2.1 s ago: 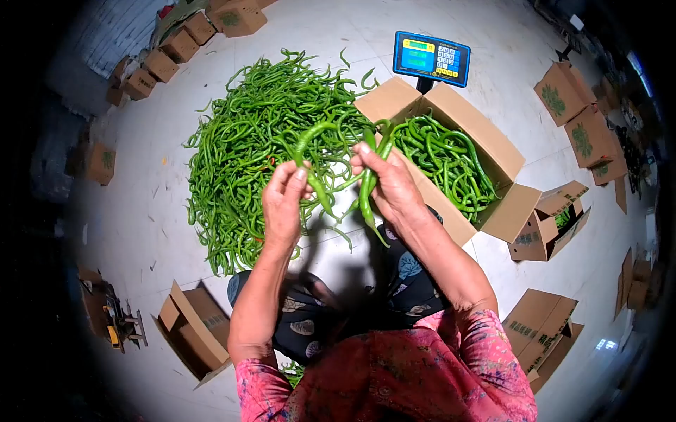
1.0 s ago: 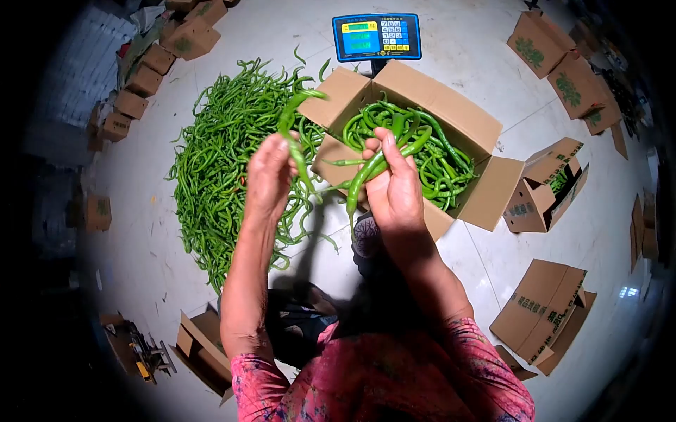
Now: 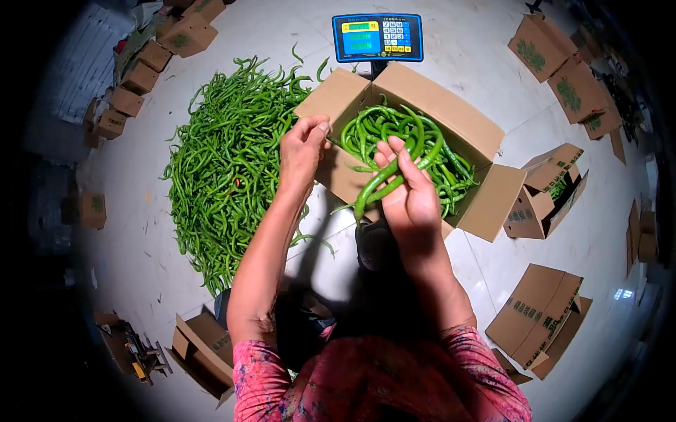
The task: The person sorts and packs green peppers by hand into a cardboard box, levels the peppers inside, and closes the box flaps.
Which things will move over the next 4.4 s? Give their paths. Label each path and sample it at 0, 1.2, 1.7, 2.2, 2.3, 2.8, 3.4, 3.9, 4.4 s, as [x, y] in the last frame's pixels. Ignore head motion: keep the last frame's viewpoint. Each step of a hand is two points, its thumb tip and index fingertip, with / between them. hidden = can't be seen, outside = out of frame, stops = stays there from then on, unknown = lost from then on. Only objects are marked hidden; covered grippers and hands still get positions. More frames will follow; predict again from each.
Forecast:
small bunch of green peppers: [393, 171] [384, 170] [404, 169] [421, 166] [402, 169] [401, 169] [392, 157] [372, 105] [457, 180]
left hand: [328, 124]/[329, 122] [344, 143]/[345, 132] [405, 187]/[412, 182] [378, 173]/[385, 167] [372, 173]/[379, 165] [331, 146]/[331, 138] [374, 187]/[373, 170] [357, 127]/[355, 110] [426, 177]/[442, 162]
right hand: [407, 153]/[394, 139] [348, 195]/[332, 185] [368, 188]/[351, 176] [399, 162]/[380, 159] [379, 166]/[363, 164] [396, 154]/[376, 147] [384, 156]/[368, 142] [369, 185]/[363, 171] [368, 203]/[370, 190]

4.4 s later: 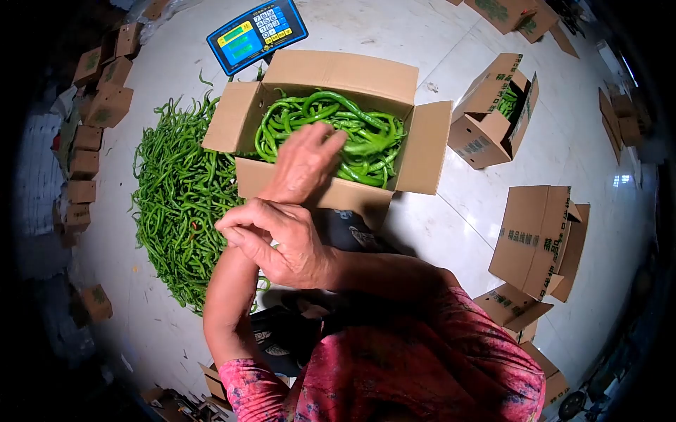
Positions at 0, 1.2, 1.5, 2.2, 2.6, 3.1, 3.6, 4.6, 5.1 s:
left hand: [330, 157]/[339, 134] [218, 321]/[220, 318] [257, 318]/[257, 316] [226, 287]/[224, 291] [221, 300]/[222, 298] [218, 323]/[223, 320] [227, 315]/[218, 322] [229, 316]/[225, 321] [222, 335]/[221, 333]
right hand: [233, 231]/[227, 220] [200, 297]/[198, 291] [229, 338]/[221, 336] [248, 314]/[231, 310] [243, 314]/[229, 311] [243, 315]/[230, 311] [246, 313]/[233, 308] [237, 314]/[225, 307] [225, 315]/[213, 311]

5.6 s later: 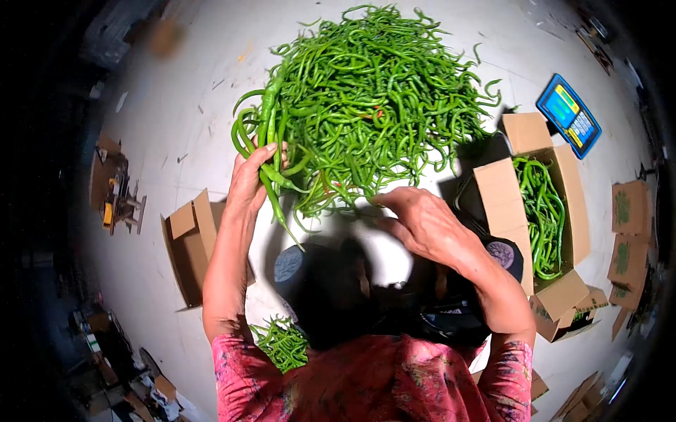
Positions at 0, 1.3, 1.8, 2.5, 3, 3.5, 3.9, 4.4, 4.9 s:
large bunch of long green peppers: [268, 148] [542, 152] [557, 175] [592, 204] [592, 193] [566, 171] [576, 197] [577, 192] [594, 195]
pair of green peppers: hidden [403, 155] [417, 121] [548, 196] hidden hidden hidden hidden hidden
slender wavy green pepper: hidden hidden hidden hidden hidden [544, 153] [506, 100] [533, 147] hidden
hooked green pepper: hidden hidden hidden hidden hidden hidden [548, 138] [528, 160] [558, 158]
left hand: [273, 147]/[278, 137] [415, 133]/[417, 118] [419, 134]/[416, 118] [553, 170]/[552, 164] [505, 149]/[503, 144] [544, 157]/[539, 154] [502, 118]/[501, 107] [500, 143]/[500, 135] [562, 167]/[560, 162]
right hand: [389, 221]/[384, 201] [540, 139]/[536, 133] [545, 174]/[547, 153] [585, 224]/[590, 175] [587, 196]/[589, 167] [549, 188]/[555, 153] [586, 181]/[582, 166] [575, 212]/[561, 174] [598, 206]/[584, 171]

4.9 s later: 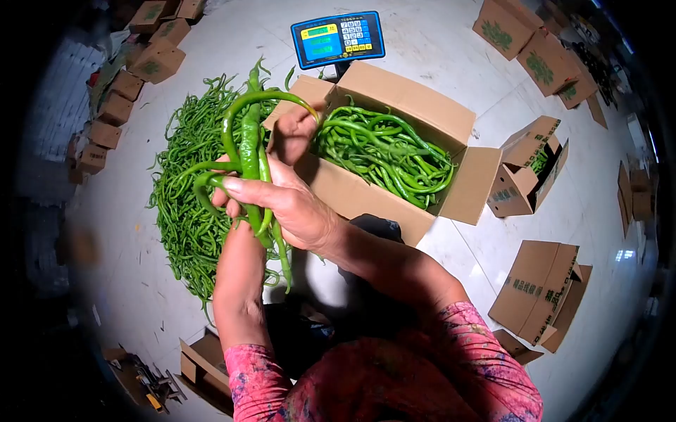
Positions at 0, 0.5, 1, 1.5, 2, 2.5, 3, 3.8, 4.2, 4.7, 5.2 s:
large bunch of long green peppers: [249, 158] [277, 150] [263, 149] [245, 138] [238, 154] [188, 216] [194, 205] [258, 158] [210, 220] [202, 231] hidden
hooked green pepper: [203, 185] [238, 146] [230, 143] [319, 154] [403, 170] hidden hidden hidden hidden hidden hidden
left hand: [311, 114]/[315, 108] [210, 158]/[230, 144] [244, 174]/[244, 160] [241, 169]/[248, 160] [365, 162]/[363, 153] [280, 216]/[286, 212] [295, 228]/[301, 223] [212, 214]/[240, 194] [208, 212]/[218, 208] [185, 233]/[180, 234] [293, 258]/[294, 252]
right hand: [231, 182]/[220, 162] [258, 148]/[246, 136] [244, 159]/[231, 146] [226, 179]/[221, 161] [216, 196]/[218, 165] [197, 272]/[196, 223] [198, 265]/[193, 241] [240, 210]/[234, 186] [238, 250]/[214, 232] [241, 219]/[232, 202] [250, 217]/[247, 198]

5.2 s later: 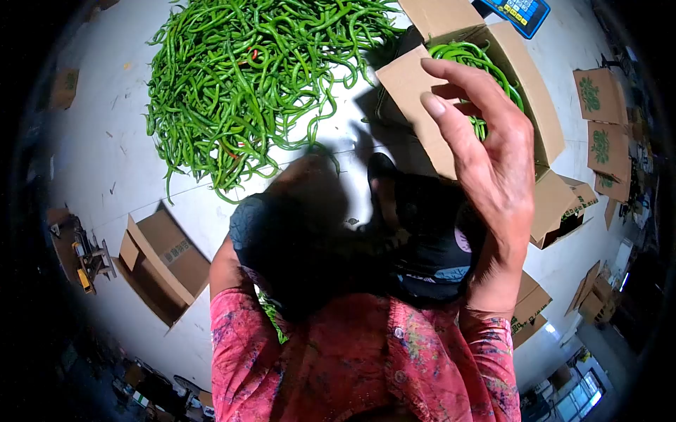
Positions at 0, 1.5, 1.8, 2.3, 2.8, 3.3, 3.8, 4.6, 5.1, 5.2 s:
open cardboard box of green peppers: [481, 100] [481, 100] [481, 100] [481, 100] [481, 100] [482, 117] [488, 130] [499, 119] stops
left hand: [319, 160]/[320, 153] [405, 114]/[401, 85] [503, 219]/[501, 186] [510, 192]/[503, 173] [446, 128]/[435, 105] [466, 93]/[433, 79] [468, 114]/[457, 78] [481, 177]/[498, 162] [473, 186]/[487, 174] [477, 181]/[490, 169]
right hand: [433, 102]/[433, 69] outside outside outside [564, 223]/[570, 197] [546, 227]/[547, 215] [498, 230]/[500, 219] [518, 200]/[512, 175] [511, 201]/[507, 174] [512, 202]/[509, 176]

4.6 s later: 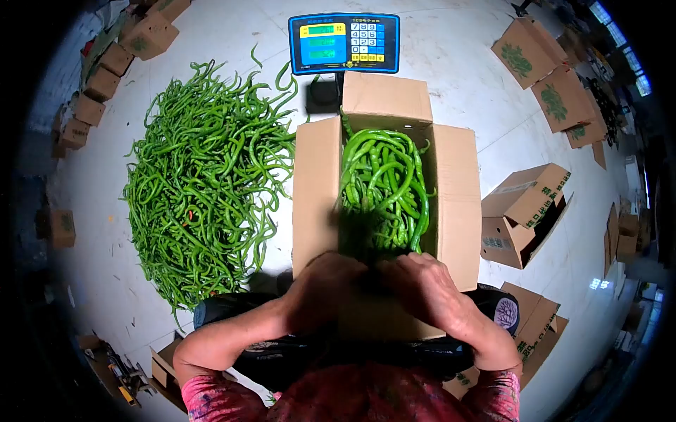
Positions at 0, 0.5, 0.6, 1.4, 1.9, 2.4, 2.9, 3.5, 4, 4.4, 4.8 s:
open cardboard box of green peppers: [386, 195] [386, 197] [386, 196] [382, 210] stops
long green pepper: hidden hidden hidden [394, 175] [391, 163] [398, 145] hidden hidden hidden hidden hidden
handful of long green peppers: hidden hidden hidden hidden hidden hidden [359, 217] [325, 229] [370, 232] [341, 223] [250, 169]
left hand: [350, 288]/[362, 267] [346, 298]/[361, 279] [347, 293]/[362, 273] [385, 214]/[384, 198] [379, 179]/[374, 174] [394, 166]/[391, 153] [366, 241]/[356, 223] [346, 196]/[353, 194] [387, 252]/[389, 245] [348, 236]/[349, 223] [236, 188]/[227, 169]
right hand: [405, 287]/[388, 267] [401, 290]/[387, 266] [404, 289]/[392, 266] [404, 297]/[403, 284] [408, 294]/[408, 288] [429, 260]/[431, 257] [423, 263]/[423, 259] [425, 256]/[437, 252] [424, 267]/[423, 248] [428, 266]/[424, 248] [429, 262]/[430, 243]

